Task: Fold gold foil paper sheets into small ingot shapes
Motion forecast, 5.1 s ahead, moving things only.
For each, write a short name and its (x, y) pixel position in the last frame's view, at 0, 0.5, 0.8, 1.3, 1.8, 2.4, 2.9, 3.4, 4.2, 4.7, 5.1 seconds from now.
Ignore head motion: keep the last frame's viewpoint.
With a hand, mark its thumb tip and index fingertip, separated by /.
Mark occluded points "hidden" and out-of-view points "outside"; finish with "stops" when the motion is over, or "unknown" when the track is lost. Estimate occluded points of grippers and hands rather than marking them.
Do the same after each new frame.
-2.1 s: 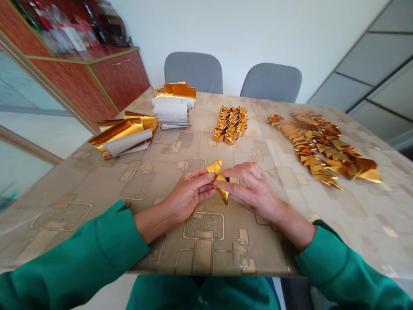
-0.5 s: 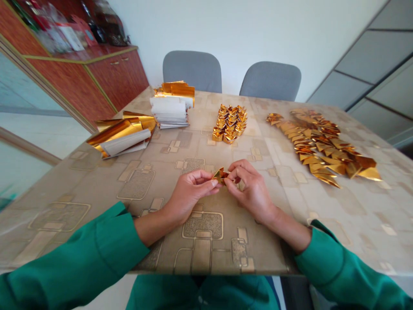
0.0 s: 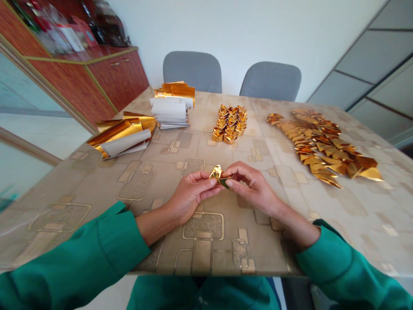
right hand: (226, 182)/(226, 183) (225, 180)/(230, 184) (226, 178)/(230, 185) (230, 175)/(231, 171) (227, 182)/(231, 184) (229, 179)/(231, 182) (229, 176)/(232, 181) (226, 182)/(231, 183) (227, 184)/(231, 186) (228, 179)/(232, 181) (227, 182)/(230, 186)

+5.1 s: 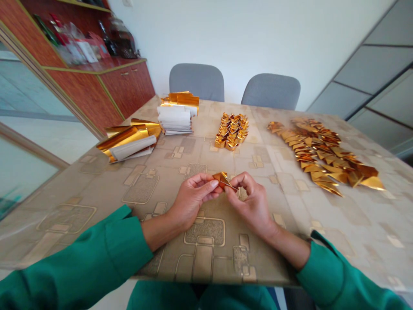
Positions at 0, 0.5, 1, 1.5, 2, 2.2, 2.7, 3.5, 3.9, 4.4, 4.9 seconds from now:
small gold foil ingot: (223, 181) (223, 181) (230, 193) (226, 193) (226, 198) stops
left hand: (222, 182)/(214, 182) (221, 183)/(216, 182) (227, 192)/(223, 194) (223, 192)/(221, 195) (222, 194)/(220, 191) (223, 191)/(219, 188) (221, 192)/(220, 187) (226, 191)/(219, 187) (223, 189)/(220, 184) (225, 192)/(218, 189) (225, 194)/(220, 189)
right hand: (229, 187)/(231, 191) (227, 188)/(232, 192) (231, 186)/(234, 198) (234, 186)/(246, 203) (232, 194)/(238, 202) (232, 189)/(235, 200) (231, 188)/(234, 199) (228, 188)/(239, 203) (230, 189)/(240, 202) (227, 193)/(235, 203) (229, 190)/(237, 200)

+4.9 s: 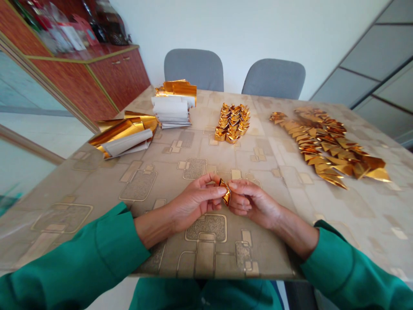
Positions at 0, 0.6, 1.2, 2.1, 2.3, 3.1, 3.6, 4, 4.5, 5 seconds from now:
small gold foil ingot: (225, 192) (225, 194) (229, 185) (226, 194) (227, 194) (226, 190) (232, 185) (229, 183) (225, 186) (223, 195)
left hand: (226, 189)/(221, 184) (227, 189)/(220, 187) (226, 187)/(223, 183) (230, 193)/(223, 184) (231, 195)/(225, 184) (227, 187)/(225, 180) (224, 184)/(225, 174) (223, 181)/(222, 174) (224, 182)/(225, 177) (227, 193)/(226, 185)
right hand: (231, 185)/(239, 196) (229, 185)/(238, 199) (232, 179)/(239, 196) (228, 182)/(235, 199) (229, 182)/(235, 200) (234, 183)/(236, 187) (239, 176)/(242, 183) (241, 175)/(239, 183) (235, 191)/(233, 188) (229, 192)/(232, 197)

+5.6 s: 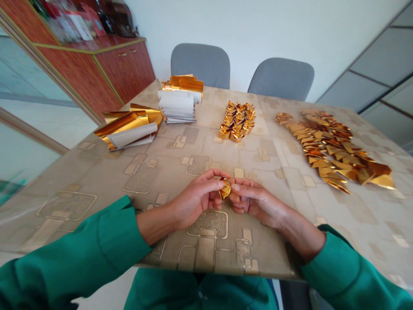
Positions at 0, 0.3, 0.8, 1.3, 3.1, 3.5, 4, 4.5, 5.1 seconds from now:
small gold foil ingot: (225, 189) (226, 187) (228, 177) (238, 165) (248, 133) stops
gold foil sheet with white back: hidden hidden hidden (132, 135) (135, 133) (135, 124) (260, 165) (234, 188) (228, 189)
left hand: (227, 184)/(228, 179) (227, 184)/(229, 179) (224, 178)/(222, 169) (226, 182)/(223, 170) (136, 136)/(132, 131) (129, 123)/(121, 125) (229, 151)/(240, 146) (216, 174)/(211, 161) (216, 215)/(217, 191)
right hand: (234, 188)/(232, 191) (233, 186)/(230, 191) (239, 174)/(233, 176) (244, 166)/(244, 168) (262, 159)/(259, 162) (256, 162)/(253, 166) (242, 183)/(258, 144) (259, 191)/(243, 185) (249, 193)/(239, 193)

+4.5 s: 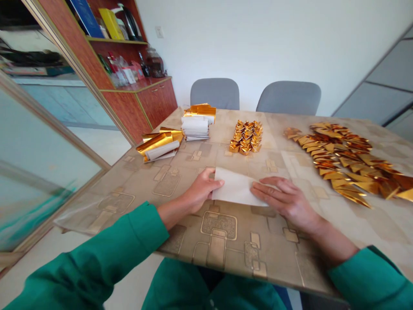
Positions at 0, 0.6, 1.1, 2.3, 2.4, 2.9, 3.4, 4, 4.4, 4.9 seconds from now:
gold foil sheet with white back: (237, 187) (234, 190) (236, 181) (234, 174) (234, 175) (236, 176) (237, 179) (236, 182) (235, 183) (232, 183)
left hand: (226, 181)/(222, 171) (226, 218)/(227, 196) (224, 188)/(223, 182) (236, 211)/(242, 190) (238, 220)/(243, 191) (237, 221)/(242, 193) (234, 217)/(241, 191) (213, 210)/(221, 189) (214, 202)/(221, 193) (218, 189)/(217, 193)
right hand: (265, 196)/(249, 190) (255, 199)/(247, 199) (249, 184)/(252, 194) (249, 182)/(256, 188) (250, 182)/(256, 187) (250, 180)/(254, 180) (248, 208)/(246, 193) (244, 202)/(241, 193) (262, 207)/(255, 199) (226, 196)/(230, 191)

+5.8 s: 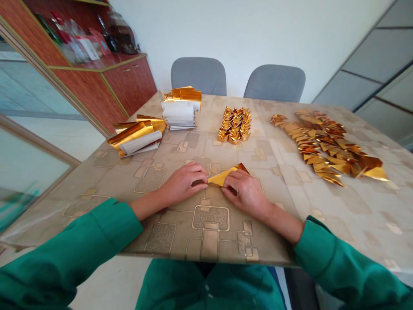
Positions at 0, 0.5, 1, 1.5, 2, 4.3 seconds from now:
left hand: (208, 185)/(207, 186) (209, 181)/(204, 182) (207, 181)/(201, 181) (210, 178)/(206, 178) (207, 192)/(216, 187) (218, 181)/(219, 182)
right hand: (225, 186)/(227, 191) (225, 183)/(229, 188) (226, 184)/(226, 184) (225, 185)/(225, 187) (224, 186)/(222, 184) (248, 195)/(240, 184)

